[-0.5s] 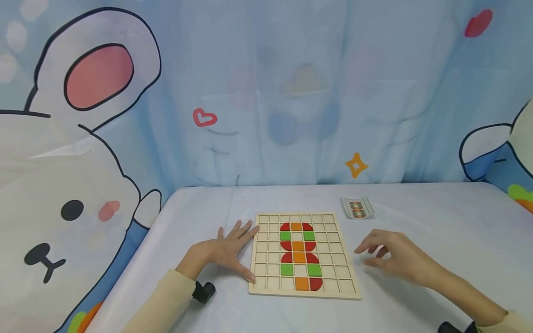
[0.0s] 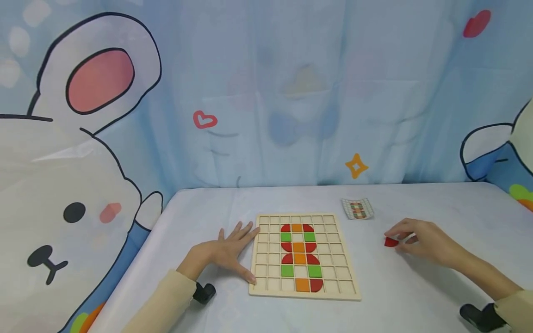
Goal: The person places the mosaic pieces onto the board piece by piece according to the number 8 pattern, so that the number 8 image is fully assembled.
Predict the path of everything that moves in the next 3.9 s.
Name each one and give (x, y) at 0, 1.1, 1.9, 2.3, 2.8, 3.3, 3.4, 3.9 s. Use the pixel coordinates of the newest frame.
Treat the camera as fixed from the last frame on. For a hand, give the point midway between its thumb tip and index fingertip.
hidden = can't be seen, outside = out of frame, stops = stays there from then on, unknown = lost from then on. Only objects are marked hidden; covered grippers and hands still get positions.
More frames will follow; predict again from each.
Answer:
red quarter-circle mosaic piece: (391, 242) (390, 241) (358, 247) (310, 265) (287, 282) (289, 281) (289, 282) hidden
right hand: (401, 241) (402, 241) (364, 247) (319, 263) (297, 275) stops

